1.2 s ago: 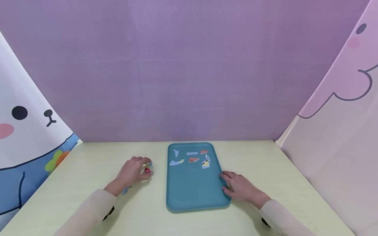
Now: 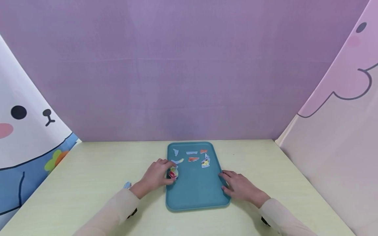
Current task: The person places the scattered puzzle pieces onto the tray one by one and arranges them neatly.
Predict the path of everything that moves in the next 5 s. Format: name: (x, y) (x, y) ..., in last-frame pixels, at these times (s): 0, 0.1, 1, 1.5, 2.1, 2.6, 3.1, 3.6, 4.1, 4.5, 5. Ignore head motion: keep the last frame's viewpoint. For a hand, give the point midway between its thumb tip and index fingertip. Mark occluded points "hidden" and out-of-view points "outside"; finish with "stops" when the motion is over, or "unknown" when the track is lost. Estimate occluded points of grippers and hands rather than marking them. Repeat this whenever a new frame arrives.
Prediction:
left hand: (174, 173) (175, 174) (176, 175) (175, 174) (164, 174) (148, 176) (136, 178) (130, 181) (127, 186) stops

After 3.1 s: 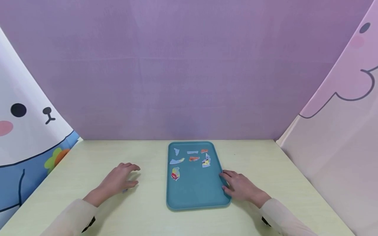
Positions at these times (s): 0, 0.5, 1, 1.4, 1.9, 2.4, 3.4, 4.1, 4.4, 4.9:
light blue puzzle piece with dark spot: (125, 190) (125, 190) (128, 185) (127, 185) (128, 186) (129, 185) (130, 184) (135, 182) (143, 181) (159, 180)
left hand: (137, 177) (130, 180) (128, 185) (127, 186) (127, 186) (129, 184) (130, 183) (135, 181) (143, 181) (159, 179)

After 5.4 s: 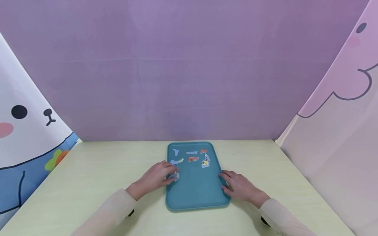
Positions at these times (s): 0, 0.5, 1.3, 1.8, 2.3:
light blue puzzle piece with dark spot: (174, 176) (185, 173) (193, 170) (194, 171) hidden
left hand: (175, 177) (187, 174) (195, 171) (196, 172) unknown

